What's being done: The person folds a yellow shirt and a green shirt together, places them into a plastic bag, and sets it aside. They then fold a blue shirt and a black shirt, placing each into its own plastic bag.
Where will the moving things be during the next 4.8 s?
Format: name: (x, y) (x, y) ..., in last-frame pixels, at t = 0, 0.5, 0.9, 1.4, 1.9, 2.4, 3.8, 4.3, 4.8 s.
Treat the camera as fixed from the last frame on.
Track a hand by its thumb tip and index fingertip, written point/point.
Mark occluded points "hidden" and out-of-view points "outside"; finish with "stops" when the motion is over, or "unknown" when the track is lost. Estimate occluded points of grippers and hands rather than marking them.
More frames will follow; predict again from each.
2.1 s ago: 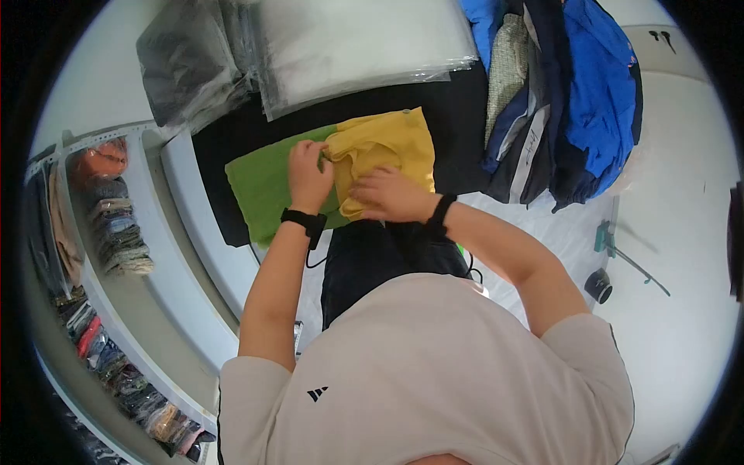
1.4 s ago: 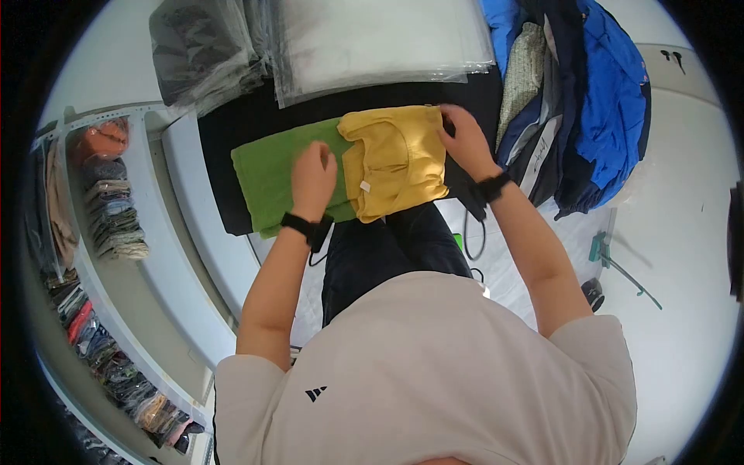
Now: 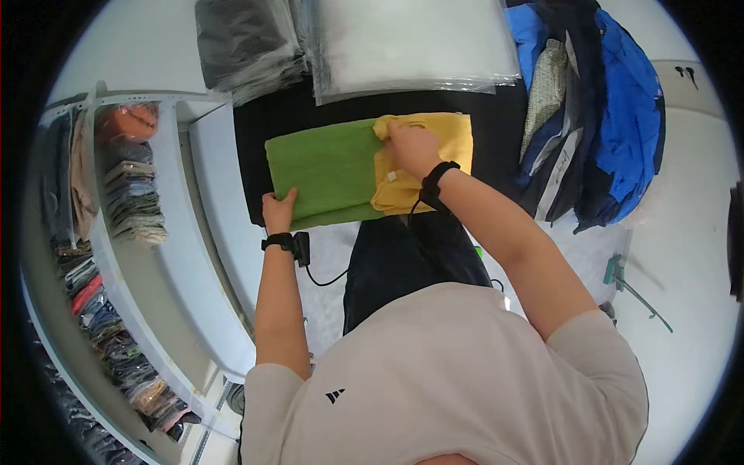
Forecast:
yellow and green shirt: (370, 169) (366, 170) (412, 161) (423, 162) (418, 161) (436, 154) (580, 181) (564, 175) (512, 159)
left hand: (294, 190)/(273, 193) (296, 198)/(288, 183) (448, 192)/(436, 142) (386, 195)/(386, 176) (416, 186)/(420, 150) (359, 89)/(357, 71) (421, 167)/(429, 140) (418, 174)/(426, 146) (428, 144)/(440, 115)
right hand: (390, 146)/(394, 132) (424, 149)/(423, 134) (479, 144)/(462, 154) (470, 158)/(472, 156) (449, 159)/(445, 159) (467, 153)/(456, 148) (606, 197)/(600, 182) (590, 189)/(583, 173) (552, 177)/(537, 163)

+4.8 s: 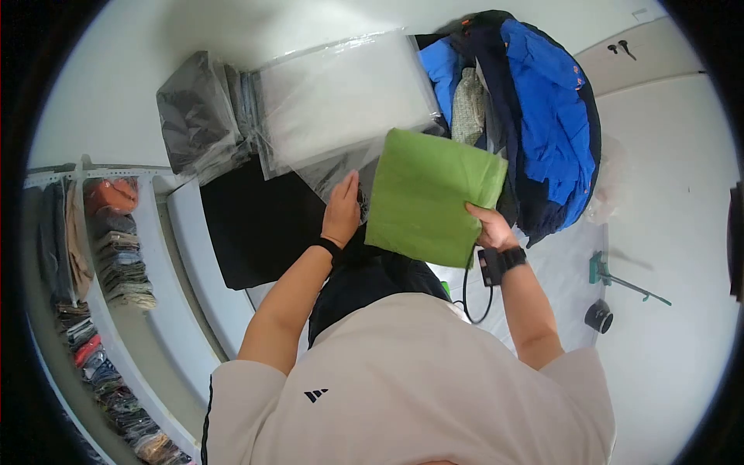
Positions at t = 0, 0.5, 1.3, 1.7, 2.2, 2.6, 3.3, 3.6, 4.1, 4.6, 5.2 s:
yellow and green shirt: (435, 196) (417, 203) (414, 201) (409, 201) (392, 183) (369, 162) (344, 147) (352, 151) (353, 163) (348, 166) (347, 168)
clear plastic bag: (343, 169) (357, 167) (353, 174) (353, 164) (336, 164) (318, 171) (307, 175) (304, 177) (314, 187) (310, 190) (352, 163)
left hand: (354, 201)/(358, 174) (360, 202)/(371, 178) (353, 213)/(356, 187) (355, 206)/(358, 182) (346, 204)/(349, 176) (335, 205)/(336, 177) (335, 210)/(338, 181) (331, 215)/(332, 186) (414, 225)/(409, 201) (416, 205)/(405, 195) (425, 215)/(418, 203)
right hand: (468, 204)/(456, 194) (441, 193)/(432, 193) (415, 182)/(412, 161) (401, 181)/(397, 161) (390, 151)/(389, 153) (388, 150)/(384, 143) (369, 140)/(363, 135) (383, 154)/(373, 145) (384, 169)/(377, 167) (381, 175)/(370, 167) (379, 169)/(377, 149)

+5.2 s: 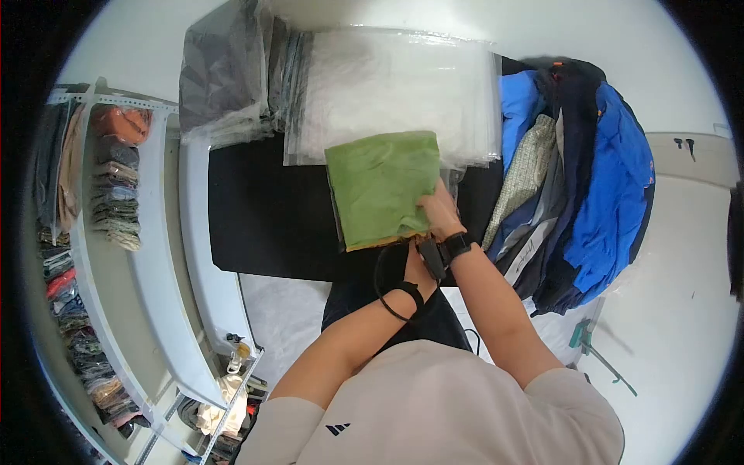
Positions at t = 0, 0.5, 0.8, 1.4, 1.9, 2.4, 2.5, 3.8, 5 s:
yellow and green shirt: (382, 188) (397, 163) (406, 159) (411, 129) (410, 126) (413, 130) (414, 134) (394, 187) (392, 182)
clear plastic bag: (389, 180) (404, 180) (402, 174) (408, 158) (407, 162) (409, 167) (409, 171) (397, 194) (393, 186)
left hand: (447, 260)/(443, 243) (434, 268)/(432, 245) (433, 266)/(433, 248) (434, 264)/(434, 250) (416, 307)/(427, 289) (340, 198)/(342, 205) (336, 203)/(337, 211) (333, 228)/(341, 231) (385, 208)/(388, 174)
right hand: (416, 197)/(421, 171) (435, 194)/(427, 191) (440, 186)/(429, 177) (424, 154)/(417, 147) (437, 277)/(426, 272) (466, 192)/(461, 201) (468, 199)/(464, 209) (466, 224)/(460, 230) (404, 204)/(400, 178)

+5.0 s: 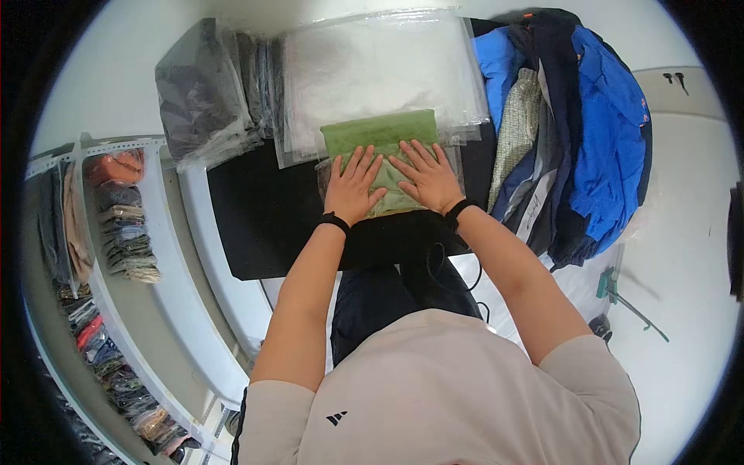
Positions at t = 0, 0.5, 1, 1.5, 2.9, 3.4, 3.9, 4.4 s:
yellow and green shirt: (385, 163) (383, 161) (379, 154) (379, 152) (379, 153) (379, 166) (375, 218) (376, 212)
clear plastic bag: (387, 166) (387, 164) (384, 156) (383, 153) (382, 155) (381, 165) (376, 216) (376, 211)
right hand: (401, 182)/(392, 158) (398, 178)/(390, 153) (396, 169)/(388, 146) (395, 160)/(388, 138) (418, 198)/(408, 170) (450, 183)/(449, 171) (441, 155)/(444, 157) (422, 196)/(433, 195)

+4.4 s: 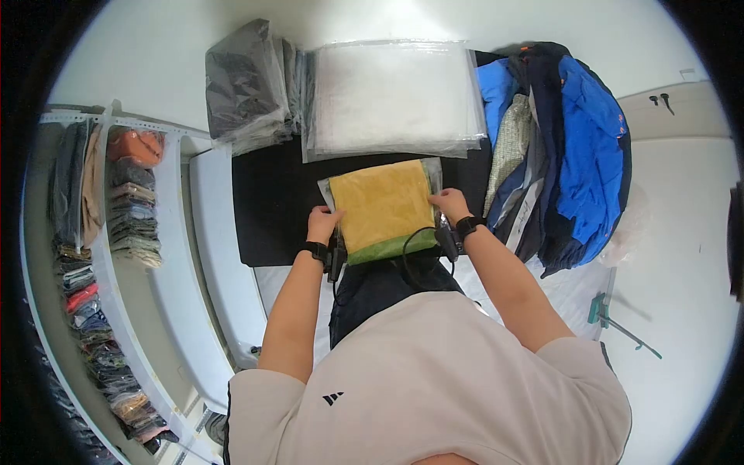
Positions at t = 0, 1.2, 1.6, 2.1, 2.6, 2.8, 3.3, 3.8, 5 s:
yellow and green shirt: (385, 210) (229, 79) (235, 71) (234, 78) stops
clear plastic bag: (385, 209) (229, 77) (234, 69) (234, 78) stops
blue sweatshirt with orange lettering: (593, 155) (593, 155) (593, 155) (593, 155) (592, 154) (588, 154) (638, 160) (627, 205) (370, 174)
left hand: (341, 211)/(327, 208) (219, 116)/(226, 115) (220, 107)/(230, 112) (282, 154)/(285, 153) (318, 196)/(319, 196) (323, 193)/(325, 192) (441, 178)/(429, 119) (512, 184)/(515, 157) (163, 171)/(171, 139)
right hand: (427, 199)/(435, 200) (290, 8)/(290, 10) (385, 107)/(381, 108) (450, 123)/(442, 124) (584, 142)/(598, 143) (573, 133)/(578, 136) unknown

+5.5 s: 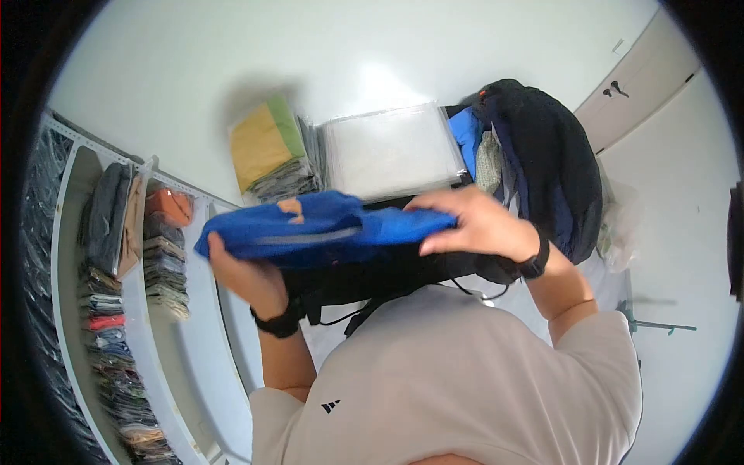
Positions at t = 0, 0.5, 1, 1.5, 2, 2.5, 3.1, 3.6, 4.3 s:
blue sweatshirt with orange lettering: (320, 230) (377, 193) (413, 227) (401, 219) (396, 231) (402, 228) (407, 241) (391, 227) (395, 226)
left hand: (209, 236)/(222, 219) (309, 136)/(289, 132) (408, 188)/(403, 182) (305, 230)/(289, 222) (307, 254)/(307, 254) (377, 296)/(370, 297) (354, 321)/(351, 320) (330, 281)/(330, 278) (436, 282)/(435, 273)
right hand: (425, 243)/(423, 221) (448, 243)/(446, 246) (486, 228)/(492, 225) (483, 241)/(487, 240) (492, 233)/(493, 238) (492, 219)/(492, 227) (488, 247)/(487, 251) (464, 202)/(462, 210) (456, 239)/(461, 247)

